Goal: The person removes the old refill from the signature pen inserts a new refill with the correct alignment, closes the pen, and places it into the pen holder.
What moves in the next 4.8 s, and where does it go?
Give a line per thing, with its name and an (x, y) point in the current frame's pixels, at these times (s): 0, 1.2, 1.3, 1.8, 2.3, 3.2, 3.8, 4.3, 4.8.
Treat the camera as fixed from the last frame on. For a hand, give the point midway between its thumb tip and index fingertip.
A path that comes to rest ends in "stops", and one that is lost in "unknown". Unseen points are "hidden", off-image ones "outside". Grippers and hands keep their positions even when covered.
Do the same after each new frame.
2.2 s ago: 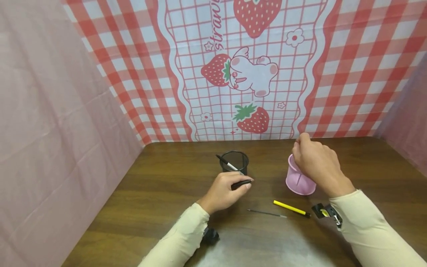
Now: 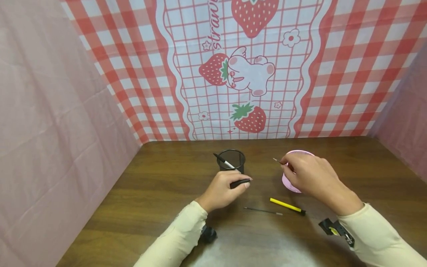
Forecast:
thin pen refill: (280, 162) (276, 170) (275, 171) (272, 176) (267, 180) (265, 183) (261, 183) stops
right hand: (285, 167) (280, 171) (278, 173) (272, 177) (268, 181) (266, 185) stops

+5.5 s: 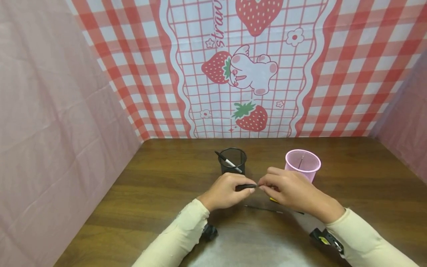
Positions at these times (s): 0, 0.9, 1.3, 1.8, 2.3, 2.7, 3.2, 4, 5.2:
left hand: (260, 187) (260, 187) (258, 185) (254, 181) (253, 180) (253, 181) (255, 183) (258, 187) (258, 185)
right hand: (263, 188) (262, 189) (265, 187) (270, 183) (275, 181) (273, 182) (272, 182) (268, 185) (268, 185)

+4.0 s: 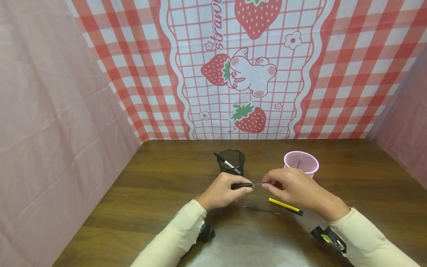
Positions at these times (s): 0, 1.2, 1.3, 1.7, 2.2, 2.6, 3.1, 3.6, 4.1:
right hand: (266, 186) (266, 186) (265, 186) (264, 188) (265, 185) (267, 184) (270, 184) (278, 192) (283, 199)

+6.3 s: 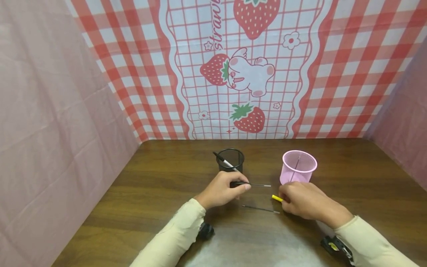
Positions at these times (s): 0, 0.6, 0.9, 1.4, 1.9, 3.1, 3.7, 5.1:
yellow pen barrel: (278, 199) (277, 196) (277, 195) (278, 193) (278, 191) (278, 185) (274, 179) (275, 178)
right hand: (288, 202) (285, 200) (285, 199) (282, 196) (282, 194) (282, 187) (278, 181) (281, 178)

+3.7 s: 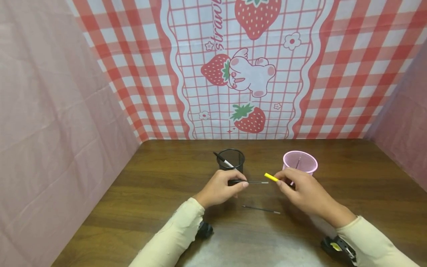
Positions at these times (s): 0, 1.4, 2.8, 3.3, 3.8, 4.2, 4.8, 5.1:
yellow pen barrel: (275, 179) (276, 178) (272, 182) (271, 182) (268, 181) (265, 180) (263, 180) (259, 180)
right hand: (279, 181) (282, 178) (279, 181) (277, 182) (274, 181) (271, 180) (268, 180) (264, 179)

